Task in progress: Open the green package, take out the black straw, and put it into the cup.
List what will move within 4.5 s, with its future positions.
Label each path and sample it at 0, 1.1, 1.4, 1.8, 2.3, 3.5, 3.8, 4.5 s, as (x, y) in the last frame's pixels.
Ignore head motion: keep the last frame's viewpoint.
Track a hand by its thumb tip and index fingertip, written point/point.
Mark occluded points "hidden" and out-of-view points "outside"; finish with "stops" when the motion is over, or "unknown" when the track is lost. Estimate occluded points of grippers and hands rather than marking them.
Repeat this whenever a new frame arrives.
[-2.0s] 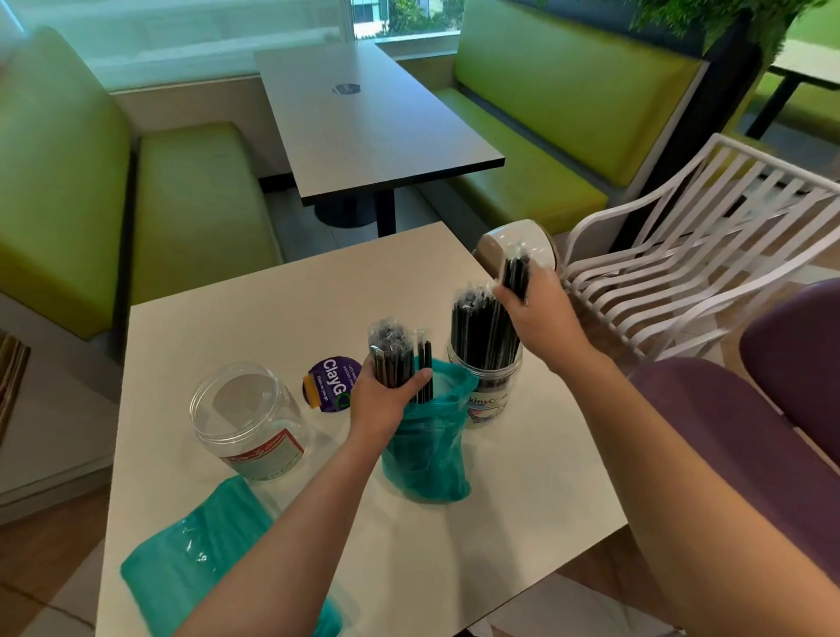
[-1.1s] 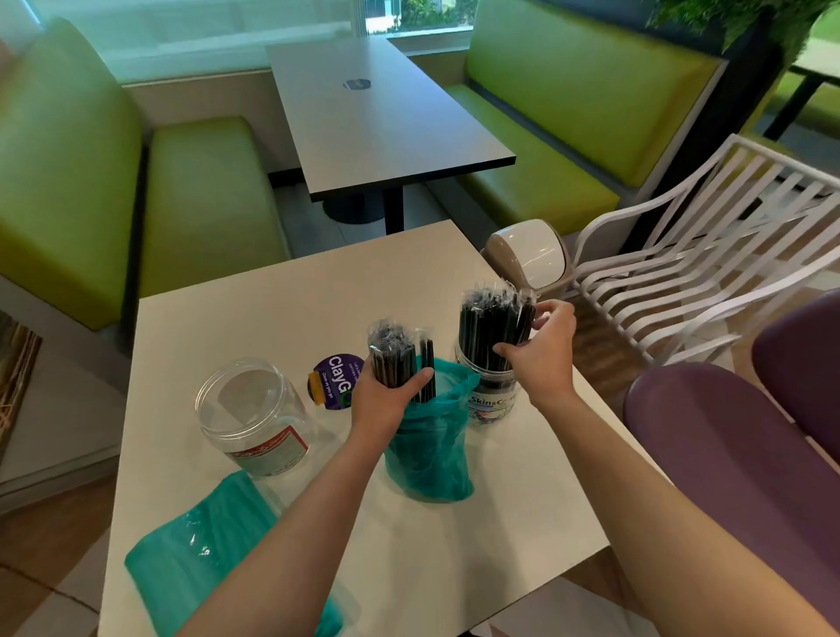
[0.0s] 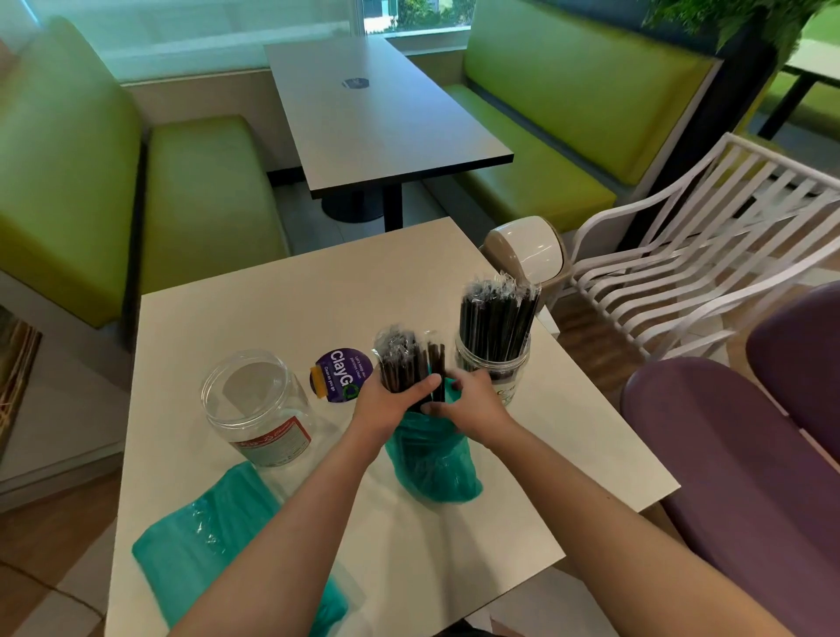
green plastic bag: (433, 453) (437, 449) (438, 443) (436, 436) (437, 439) (435, 439) (435, 439) (433, 445)
bunch of wrapped black straws: (436, 368) (458, 362) (483, 326) (540, 240) (488, 311) hidden hidden hidden
left hand: (437, 380)/(415, 363) (431, 381)/(397, 355) stops
right hand: (418, 407)/(439, 369) (442, 372)/(438, 361) (472, 311)/(467, 313) (531, 220)/(533, 223) (460, 319)/(483, 301) (470, 311)/(473, 288) (477, 312)/(477, 285) (446, 377)/(442, 367)

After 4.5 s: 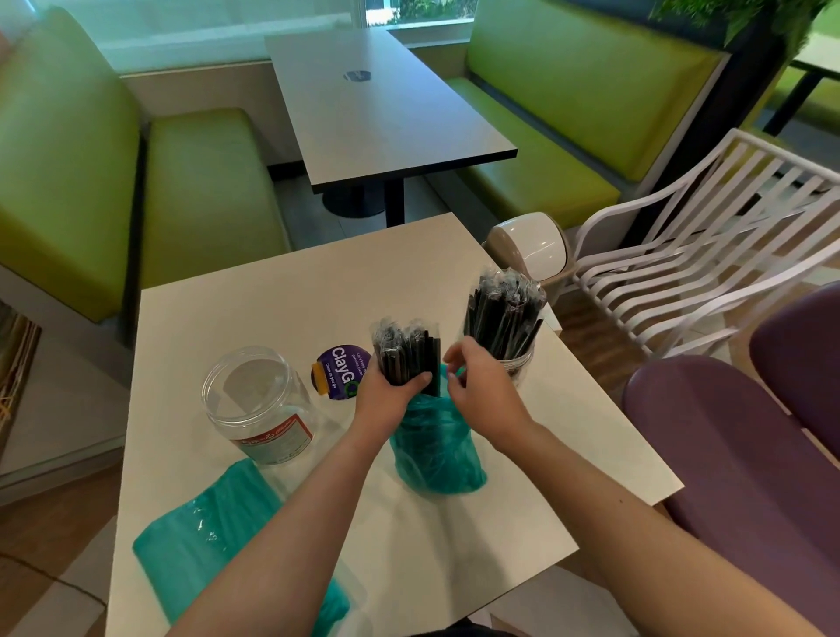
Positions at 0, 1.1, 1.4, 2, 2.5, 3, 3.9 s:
bunch of wrapped black straws: hidden (475, 343) (513, 291) (485, 304) (479, 314) hidden hidden
left hand: (431, 373)/(400, 350) (437, 368)/(413, 351) (438, 369)/(413, 350) (439, 371)/(413, 353) (436, 370)/(412, 352) (430, 368)/(404, 351) (440, 368)/(423, 355)
right hand: (450, 376)/(446, 365) (460, 337)/(463, 338) (513, 256)/(510, 254) (471, 303)/(485, 286) (469, 289)/(475, 271) (471, 322)/(464, 307) (431, 383)/(435, 371)

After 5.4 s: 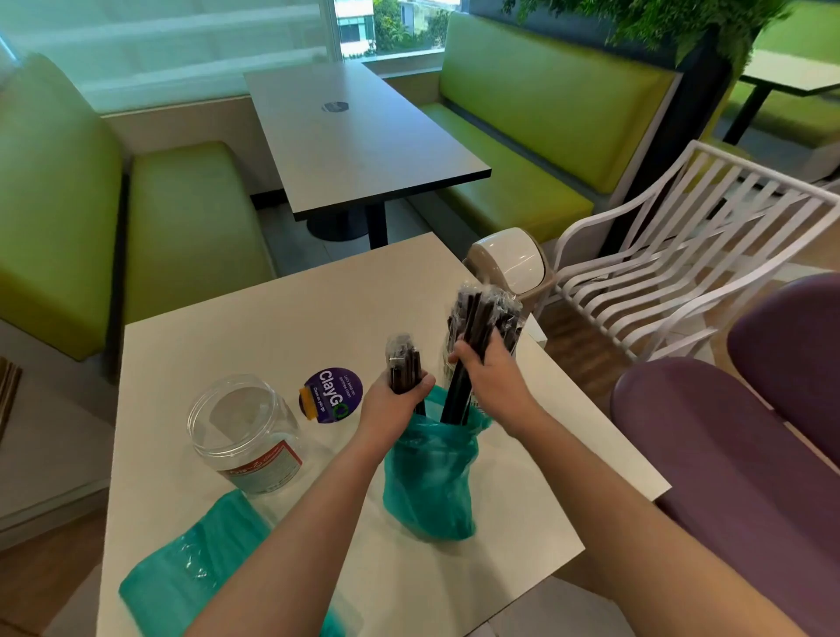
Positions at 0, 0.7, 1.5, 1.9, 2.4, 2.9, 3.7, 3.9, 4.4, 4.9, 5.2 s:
bunch of wrapped black straws: (403, 366) (400, 370) (395, 366) (394, 365) (392, 362) (392, 362) (389, 357) (392, 359) (392, 362) (394, 365) (402, 366)
bunch of wrapped black straws: (469, 357) (483, 316) (464, 324) hidden hidden hidden hidden hidden hidden hidden hidden
bunch of wrapped black straws: hidden hidden hidden hidden hidden hidden hidden hidden (419, 356) (435, 355) (446, 355)
left hand: (431, 375)/(424, 372) (429, 377)/(420, 375) (423, 374)/(415, 372) (423, 373)/(413, 369) (421, 369)/(411, 364) (421, 371)/(413, 367) (420, 367)/(411, 359) (432, 377)/(416, 370) (419, 379)/(411, 370) (425, 381)/(410, 365) (431, 384)/(417, 366)
right hand: (458, 340)/(460, 335) (467, 311)/(481, 296) (457, 318)/(466, 309) (450, 302)/(451, 299) (437, 333)/(451, 302) (469, 301)/(466, 277) (407, 416)/(414, 384) (419, 397)/(418, 385) (414, 372)/(418, 365) (420, 369)/(424, 368) (428, 368)/(427, 367)

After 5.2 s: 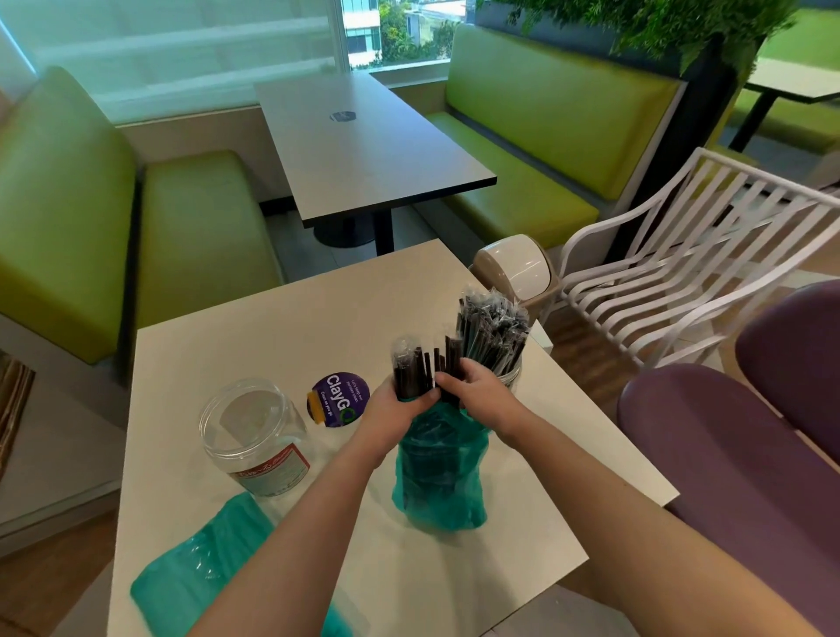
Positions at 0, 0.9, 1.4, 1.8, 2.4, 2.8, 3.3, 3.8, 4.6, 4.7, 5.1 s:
green plastic bag: (441, 468) (436, 455) (437, 456) (434, 452) (432, 451) (435, 458) (439, 458) (446, 454) stops
bunch of wrapped black straws: (453, 360) (507, 262) (464, 325) hidden hidden hidden hidden hidden hidden hidden hidden
bunch of wrapped black straws: hidden hidden hidden hidden hidden hidden (438, 370) (467, 349) (484, 318) (478, 324) hidden
left hand: (438, 388)/(425, 371) (435, 380)/(419, 368) (431, 381)/(414, 370) (426, 379)/(409, 368) (424, 377)/(411, 368) (428, 373)/(411, 368) (427, 371)/(424, 368) (432, 364)/(419, 355) stops
right hand: (435, 373)/(434, 371) (502, 235)/(505, 235) (448, 327)/(468, 316) (457, 315)/(451, 316) (449, 353)/(439, 347) (428, 399)/(427, 380) (426, 392)/(430, 379) (451, 359)/(458, 359) (467, 320)/(481, 313) (461, 332)/(482, 309) (464, 298)/(460, 274)

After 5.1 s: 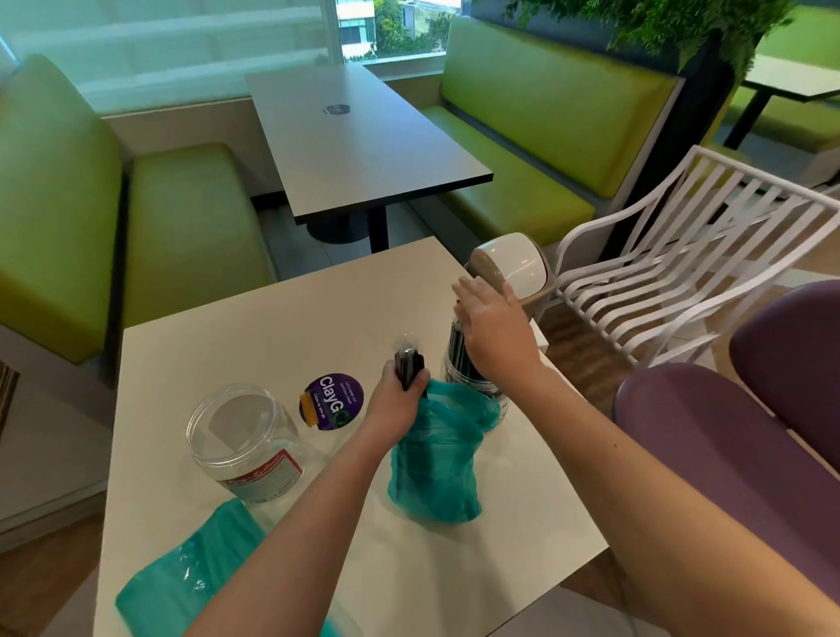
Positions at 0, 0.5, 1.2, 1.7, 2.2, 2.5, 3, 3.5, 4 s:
bunch of wrapped black straws: (409, 366) (434, 350) (435, 349) (439, 351) (436, 354) (435, 353) (432, 350) (406, 357) (402, 369)
left hand: (425, 367)/(414, 367) (463, 356)/(443, 369) (461, 359)/(446, 352) (460, 360)/(451, 358) (459, 358)/(448, 354) (459, 358)/(445, 350) (458, 357)/(442, 356) (441, 362)/(424, 363) (421, 393)/(411, 372)
right hand: (461, 301)/(456, 276) (456, 354)/(453, 313) (474, 355)/(470, 305) (510, 328)/(490, 302) (462, 323)/(433, 306) (456, 333)/(465, 296) (470, 319)/(470, 292) (416, 429)/(439, 387) (431, 403)/(427, 388)

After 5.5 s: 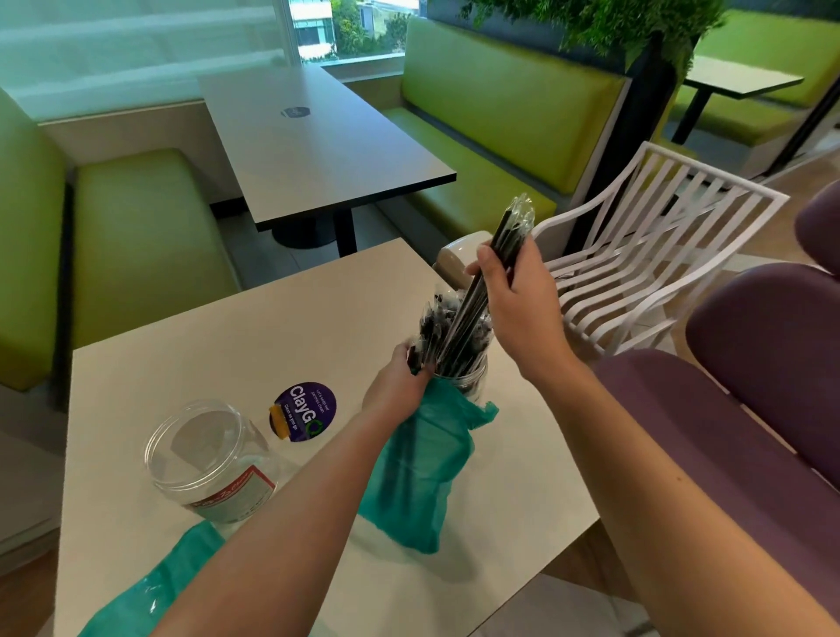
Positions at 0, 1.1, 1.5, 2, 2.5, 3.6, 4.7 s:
green plastic bag: (420, 466) (417, 472) (415, 470) (412, 467) (404, 475) (423, 453) (417, 452)
bunch of wrapped black straws: (413, 359) (412, 361) (412, 362) (389, 371) (385, 381) (473, 343) (463, 336)
bunch of wrapped black straws: (483, 289) (432, 347) (432, 344) hidden hidden hidden hidden
left hand: (433, 359)/(411, 338) (431, 367)/(411, 344) (432, 366)/(413, 344) (415, 373)/(411, 379) (408, 378)/(403, 378) (433, 375)/(432, 364) (434, 375)/(434, 368)
right hand: (484, 244)/(483, 250) (422, 334)/(423, 325) (429, 334)/(429, 316) (427, 373)/(422, 366) (398, 422)/(404, 395) (466, 310)/(467, 309) (441, 343)/(466, 313)

